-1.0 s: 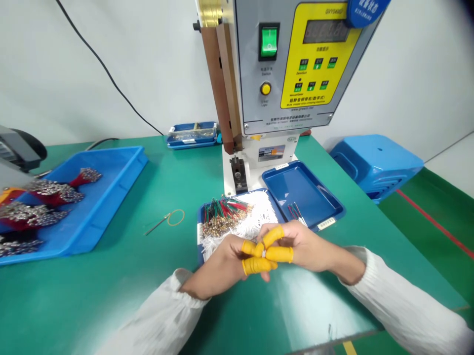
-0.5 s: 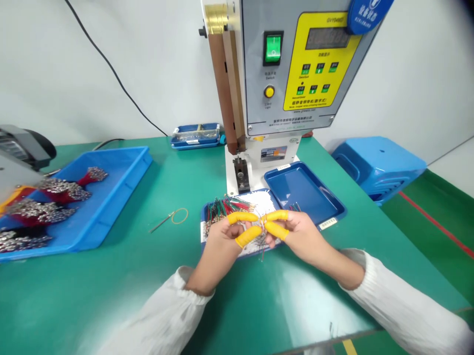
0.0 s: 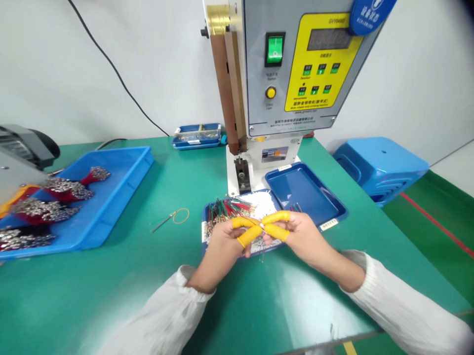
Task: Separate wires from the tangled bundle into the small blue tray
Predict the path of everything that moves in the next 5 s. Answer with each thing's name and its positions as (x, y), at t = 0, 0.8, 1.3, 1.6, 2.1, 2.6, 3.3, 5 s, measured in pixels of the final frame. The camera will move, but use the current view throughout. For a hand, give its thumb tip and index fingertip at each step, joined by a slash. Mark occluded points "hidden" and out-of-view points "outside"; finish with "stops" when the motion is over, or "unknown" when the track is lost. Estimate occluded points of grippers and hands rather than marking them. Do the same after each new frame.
tangled bundle of thin wires: (262, 233) (264, 239) (264, 244) (261, 248) (263, 241) (262, 242) (263, 243) (260, 233)
few white-tipped wires: hidden hidden hidden hidden hidden (303, 203) (300, 218) hidden
left hand: (262, 231)/(258, 232) (266, 235)/(262, 236) (267, 236)/(263, 244) (263, 245)/(262, 251) (276, 248)/(266, 259) (266, 246)/(273, 243) (260, 245)/(272, 239) (251, 223)/(252, 220)
right hand: (264, 230)/(263, 226) (266, 242)/(267, 254) (264, 249)/(265, 258) (266, 243)/(261, 232) (269, 240)/(265, 242) (302, 196)/(300, 197) (304, 213)/(297, 204) (285, 231)/(266, 224)

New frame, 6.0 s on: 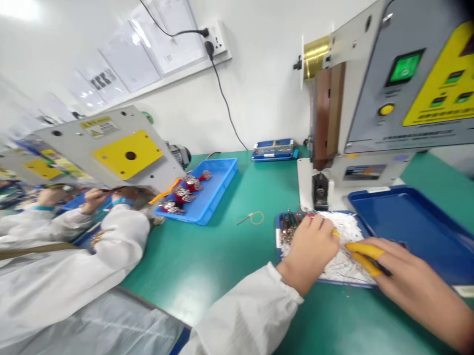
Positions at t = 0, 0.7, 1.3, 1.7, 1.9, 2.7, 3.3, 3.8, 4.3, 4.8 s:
tangled bundle of thin wires: (347, 256) (346, 252) (347, 252) (349, 252) (350, 252) (355, 253) (356, 252) (351, 245) (351, 245) (358, 243)
left hand: (335, 240)/(330, 240) (314, 231)/(332, 224) (318, 229)/(337, 225) (319, 219)/(326, 214) (321, 219)/(323, 216) (345, 251)/(369, 252) (352, 249)/(357, 241) (337, 227)/(324, 225) (343, 233)/(330, 228) (365, 251)/(351, 245)

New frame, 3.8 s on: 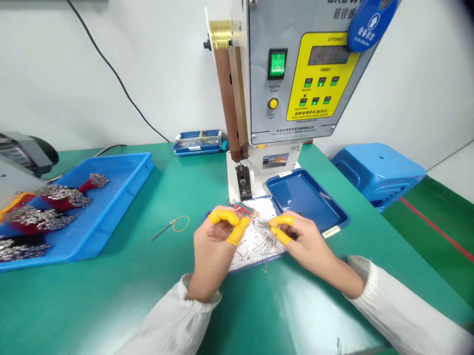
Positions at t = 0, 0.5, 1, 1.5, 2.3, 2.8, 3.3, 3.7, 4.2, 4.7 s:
tangled bundle of thin wires: (265, 233) (263, 235) (268, 231) (269, 233) (279, 247) (273, 243) (272, 243) (271, 244) (276, 250) (277, 255)
left hand: (249, 222)/(238, 224) (255, 226)/(245, 224) (272, 236)/(264, 233) (268, 240)/(268, 252) (285, 266)/(268, 285) (277, 252)/(278, 275) (278, 256)/(281, 282) (279, 260)/(280, 287) (282, 266)/(282, 296) (283, 276)/(263, 301)
right hand: (274, 231)/(269, 229) (269, 234)/(266, 228) (272, 228)/(269, 227) (276, 230)/(279, 236) (306, 214)/(316, 233) (283, 249)/(297, 268) (285, 252)/(302, 266) (283, 251)/(302, 266) (285, 251)/(306, 270) (305, 230)/(321, 256)

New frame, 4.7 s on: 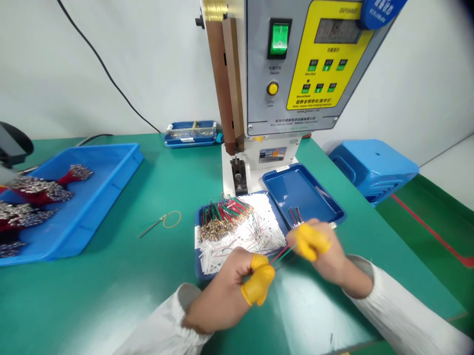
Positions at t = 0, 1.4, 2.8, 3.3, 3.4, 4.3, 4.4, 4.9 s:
tangled bundle of thin wires: (273, 254) (271, 248) (252, 232) (257, 241) (259, 242) (261, 231) (258, 229) (259, 227)
left hand: (279, 277)/(257, 302) (283, 274)/(269, 298) (249, 242)/(248, 274) (250, 237)/(246, 262) (250, 236)/(248, 257) (253, 253)/(254, 263) (249, 253)/(250, 259) (253, 242)/(249, 256)
right hand: (302, 229)/(317, 254) (292, 257)/(294, 271) (284, 218)/(275, 205) (285, 232)/(277, 233) (284, 233)/(277, 233) (273, 229)/(266, 227) (269, 227)/(265, 219) (274, 213)/(273, 203)

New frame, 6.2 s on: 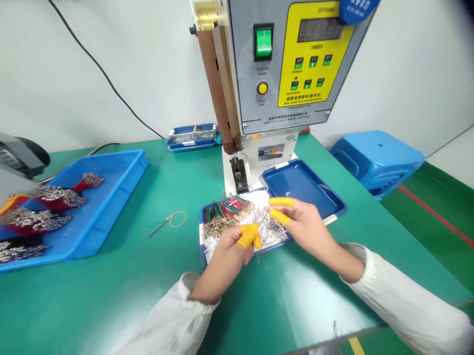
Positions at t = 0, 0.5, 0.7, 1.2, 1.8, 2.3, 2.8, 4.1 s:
left hand: (259, 228)/(255, 248) (258, 237)/(254, 250) (257, 244)/(260, 254) (262, 240)/(264, 254) (264, 240)/(271, 251) stops
right hand: (271, 215)/(270, 206) (272, 212)/(274, 205) (278, 205)/(281, 198) (282, 200)/(285, 196) stops

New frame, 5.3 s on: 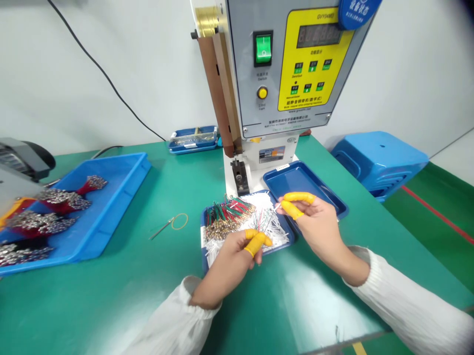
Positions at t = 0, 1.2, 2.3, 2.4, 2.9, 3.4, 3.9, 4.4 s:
tangled bundle of thin wires: (263, 225) (264, 226) (264, 229) (264, 229) (263, 229) (267, 239) (267, 237) (265, 234)
left hand: (263, 243)/(266, 253) (263, 247)/(265, 260) (263, 249)/(270, 257) (264, 248)/(270, 257) (268, 246)/(274, 258) (280, 259)/(284, 271) (275, 256)/(281, 268) (273, 253)/(280, 266)
right hand: (283, 205)/(286, 199) (281, 206)/(284, 199) (277, 211)/(278, 202) (276, 212)/(275, 200) (283, 204)/(283, 194) (283, 209)/(286, 201) (281, 210)/(284, 199) (282, 209)/(283, 197)

